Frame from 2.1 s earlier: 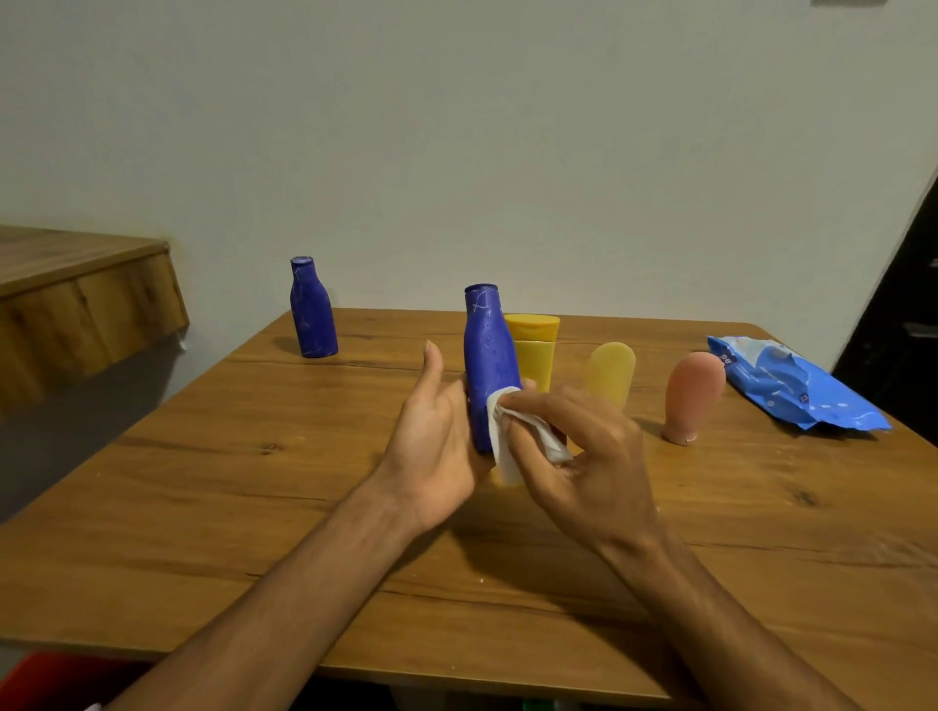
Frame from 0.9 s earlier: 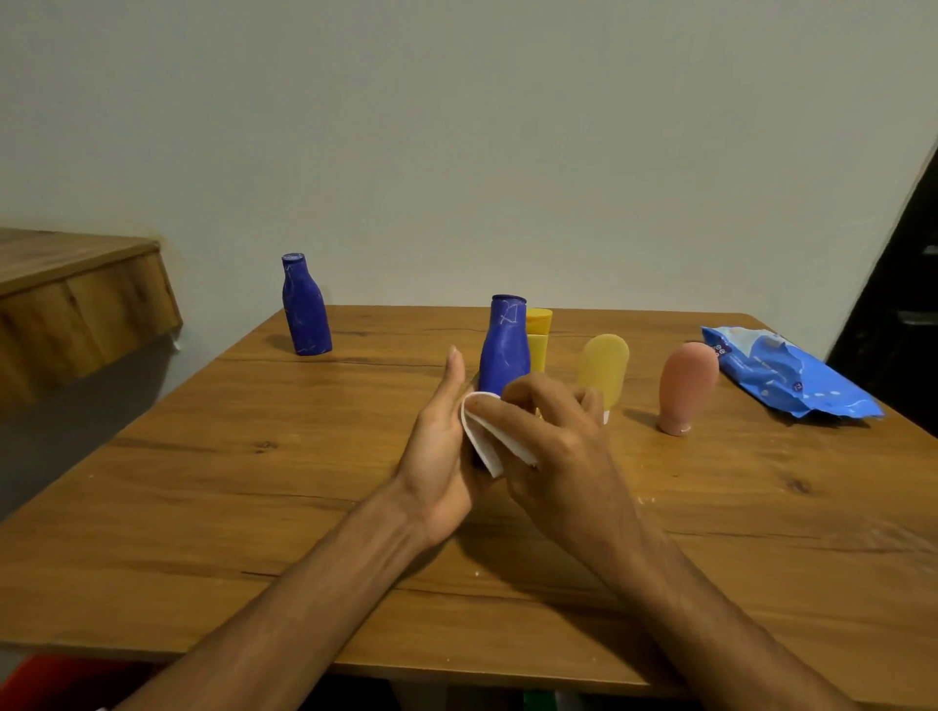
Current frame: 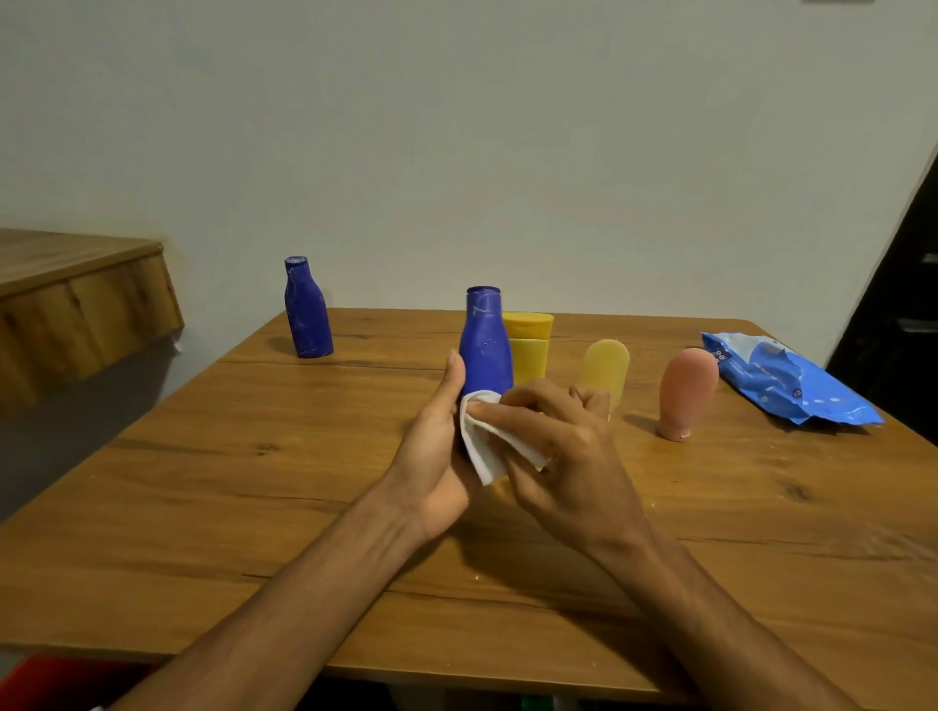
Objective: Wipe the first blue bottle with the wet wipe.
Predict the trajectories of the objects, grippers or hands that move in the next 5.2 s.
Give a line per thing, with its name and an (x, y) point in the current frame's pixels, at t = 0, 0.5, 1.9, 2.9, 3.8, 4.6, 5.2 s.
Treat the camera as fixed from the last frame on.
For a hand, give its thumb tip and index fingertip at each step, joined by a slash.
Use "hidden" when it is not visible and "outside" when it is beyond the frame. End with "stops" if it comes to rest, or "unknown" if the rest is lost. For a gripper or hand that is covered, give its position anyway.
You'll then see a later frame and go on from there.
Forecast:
blue plastic bottle: (485, 374) (469, 367) (481, 370) (475, 367) (505, 389) stops
white wet wipe: (487, 431) (499, 434) (508, 411) (495, 426) (541, 380) (520, 390) (547, 372)
left hand: (465, 354)/(521, 376) (445, 344)/(503, 361) (452, 349)/(510, 365) (445, 349)/(501, 369) (479, 363)/(523, 377) (475, 359)/(527, 375) (479, 354)/(544, 383)
right hand: (491, 439)/(480, 401) (494, 421)/(490, 394) (512, 405)/(505, 374) (497, 431)/(488, 393) (552, 376)/(541, 342) (521, 394)/(520, 351) (547, 360)/(551, 334)

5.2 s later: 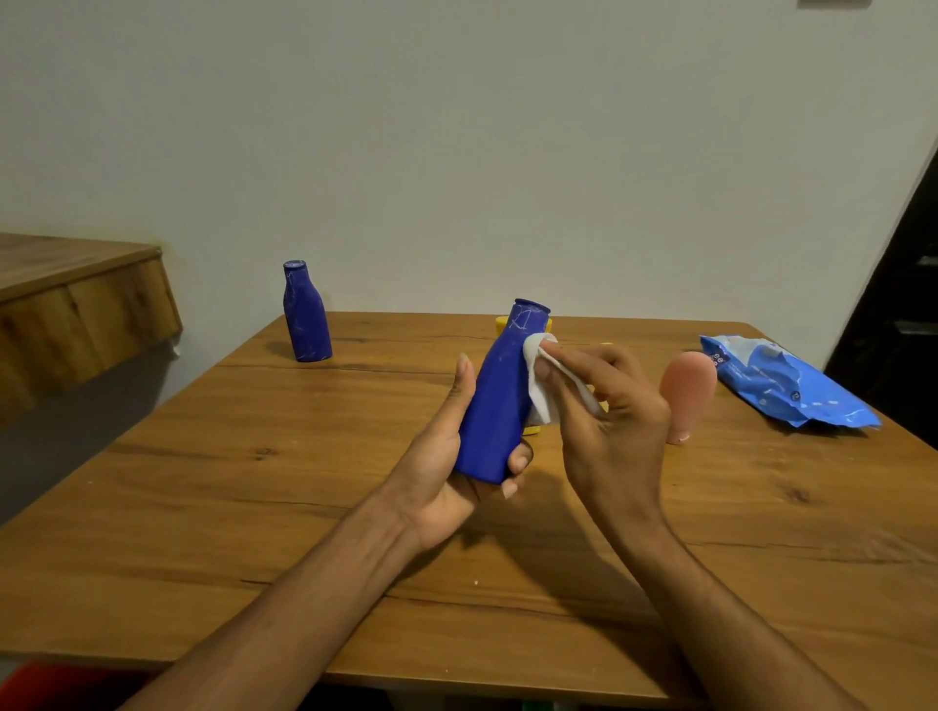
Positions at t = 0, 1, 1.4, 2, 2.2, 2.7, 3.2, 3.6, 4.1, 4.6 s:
blue plastic bottle: (503, 393) (500, 396) (512, 403) (517, 412) (510, 408) (514, 410) (516, 409) (521, 416) (532, 408) (516, 406)
white wet wipe: (547, 377) (523, 393) (543, 377) (558, 368) (543, 377) (564, 363) (570, 369) (558, 375) (582, 361) (570, 371)
left hand: (478, 359)/(543, 388) (480, 360)/(544, 390) (492, 369)/(548, 403) (502, 379)/(547, 414) (490, 375)/(544, 410) (485, 372)/(560, 419) (489, 369)/(550, 412) (509, 387)/(541, 424) (520, 388)/(545, 419) (483, 370)/(551, 410)
right hand: (546, 365)/(550, 339) (526, 392)/(526, 353) (541, 381)/(549, 334) (565, 370)/(565, 327) (550, 382)/(554, 334) (567, 367)/(573, 320) (575, 370)/(584, 330) (562, 372)/(570, 334) (589, 362)/(594, 325) (577, 356)/(577, 332)

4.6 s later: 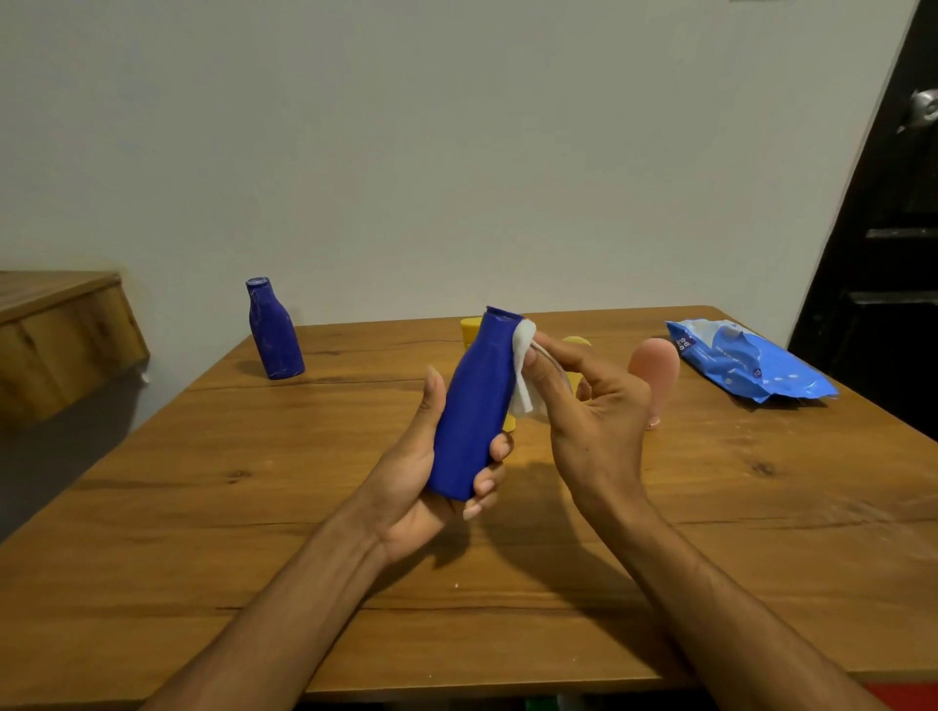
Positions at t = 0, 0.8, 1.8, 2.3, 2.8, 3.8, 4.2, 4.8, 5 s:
blue plastic bottle: (478, 405) (463, 398) (449, 384) (410, 363) (403, 371) (423, 392) (429, 396) stops
white wet wipe: (528, 367) (487, 385) (471, 418) (444, 459) (466, 429) (461, 418) (457, 430) (468, 434) (465, 441)
left hand: (442, 373)/(514, 406) (435, 368)/(506, 388) (409, 364)/(474, 386) (366, 345)/(458, 348) (382, 335)/(446, 348) (396, 345)/(460, 373) (411, 351)/(470, 378) stops
right hand: (532, 351)/(531, 327) (486, 389)/(485, 355) (465, 414)/(462, 388) (440, 447)/(434, 421) (468, 422)/(461, 394) (465, 422)/(466, 381) (449, 431)/(457, 400) (469, 429)/(470, 417) (467, 431)/(472, 422)

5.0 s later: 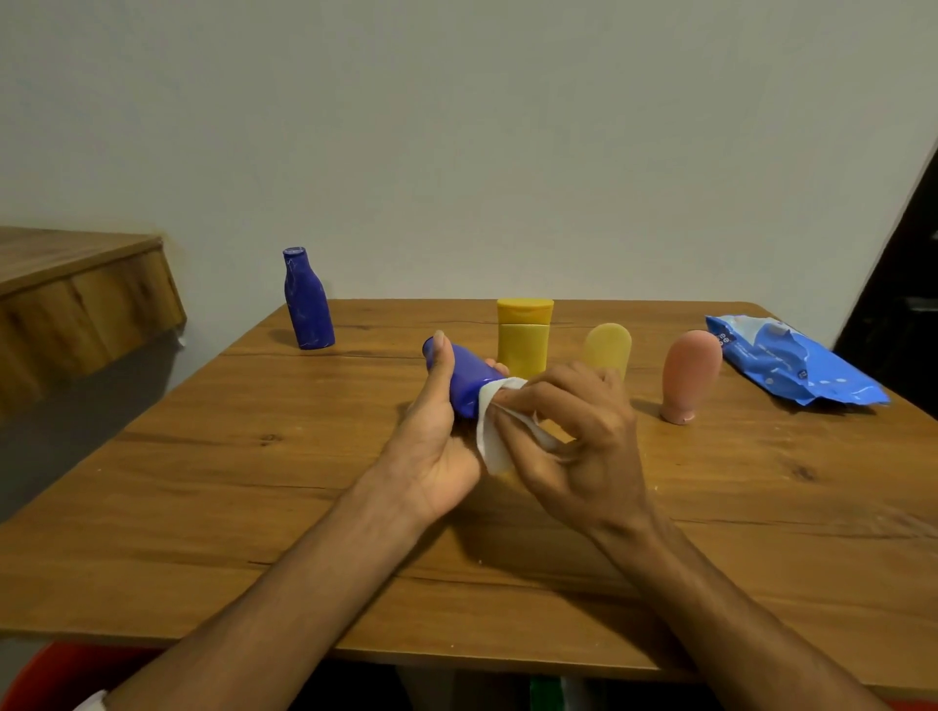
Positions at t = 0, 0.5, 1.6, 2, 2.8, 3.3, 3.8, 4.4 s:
white wet wipe: (500, 419) (525, 396) (493, 408) (495, 410) (511, 398) (497, 397) (481, 409) (483, 411)
left hand: (453, 328)/(501, 358) (439, 330)/(481, 357) (447, 326)/(502, 357) (451, 329)/(505, 365) (440, 334)/(489, 366) (441, 332)/(492, 367) (445, 336)/(498, 373) (452, 342)/(501, 381)
right hand: (504, 409)/(507, 401) (528, 388)/(531, 381) (495, 408)/(498, 376) (497, 401)/(497, 374) (512, 397)/(513, 374) (501, 397)/(499, 372) (483, 411)/(476, 392) (479, 415)/(483, 394)

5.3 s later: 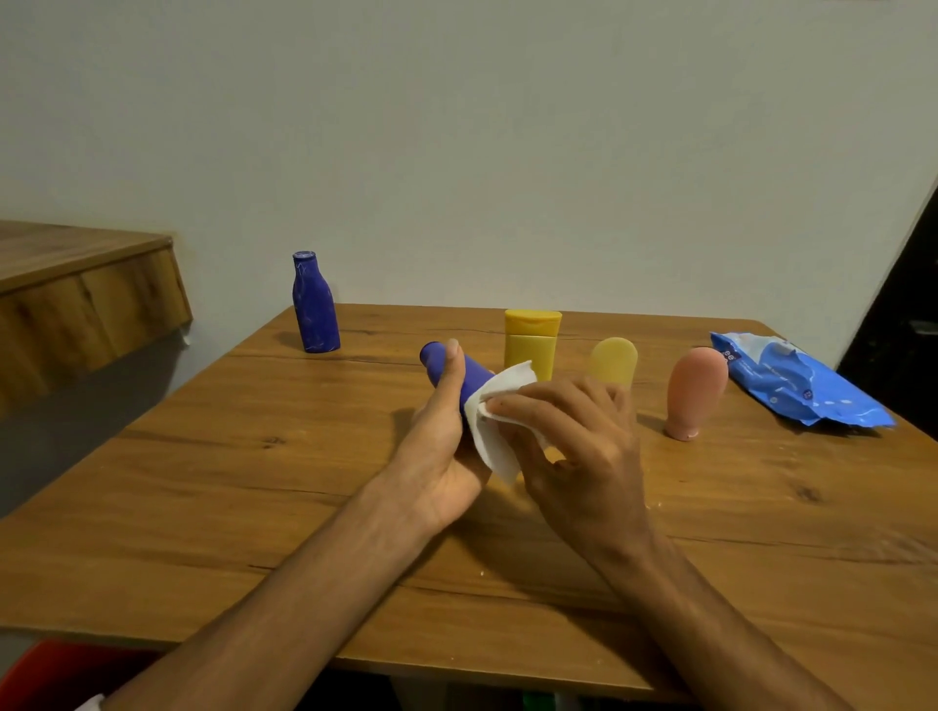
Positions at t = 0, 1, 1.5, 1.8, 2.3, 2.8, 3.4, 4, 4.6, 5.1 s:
blue plastic bottle: (469, 380) (463, 382) (471, 376) (465, 369) (467, 358) (475, 377) (469, 405) stops
white wet wipe: (497, 416) (523, 403) (490, 420) (547, 385) (541, 388) (541, 388) (530, 392) (516, 405) (514, 408) (553, 378)
left hand: (459, 343)/(505, 385) (452, 342)/(489, 376) (462, 341)/(510, 382) (468, 340)/(492, 358) (509, 368)/(496, 351) (510, 414)/(493, 380) (487, 437)/(491, 389) (482, 434)/(502, 403) (485, 438)/(500, 409) (488, 432)/(493, 406)
right hand: (497, 417)/(499, 394) (527, 400)/(528, 371) (491, 424)/(495, 398) (550, 377)/(556, 352) (540, 377)/(550, 353) (539, 375)/(547, 354) (522, 379)/(532, 350) (513, 399)/(513, 377) (512, 402)/(512, 382) (549, 369)/(550, 351)

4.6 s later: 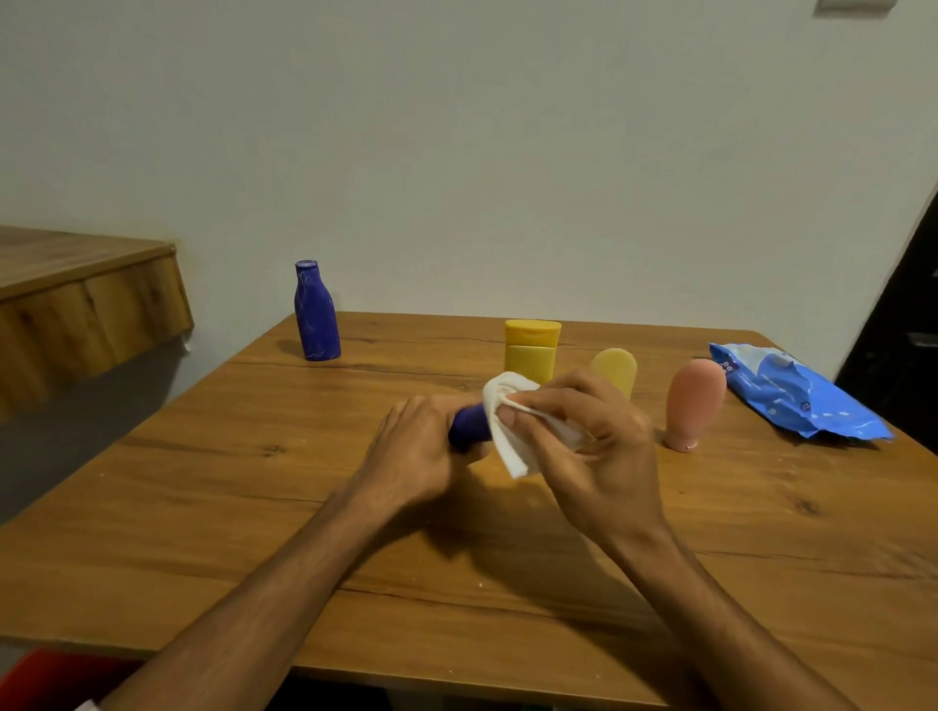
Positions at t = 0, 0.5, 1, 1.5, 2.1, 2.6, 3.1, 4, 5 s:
blue plastic bottle: (465, 427) (465, 419) (461, 428) (471, 432) (468, 425) (461, 432) (475, 421) (475, 428) (440, 381)
white wet wipe: (514, 419) (553, 390) (505, 425) (520, 422) (516, 421) (499, 435) (556, 402) (524, 419) (485, 428)
left hand: (485, 448)/(500, 419) (488, 443)/(493, 416) (488, 450)/(502, 424) (482, 446)/(499, 422) (494, 452)/(505, 414) (492, 448)/(499, 420) (494, 453)/(498, 424) (498, 454)/(505, 418) (463, 409)/(470, 382)
right hand: (513, 414)/(512, 394) (549, 381)/(550, 363) (505, 419)/(506, 396) (517, 411)/(513, 388) (520, 412)/(517, 390) (502, 422)/(504, 407) (554, 383)/(555, 379) (522, 408)/(524, 392) (475, 413)/(474, 401)

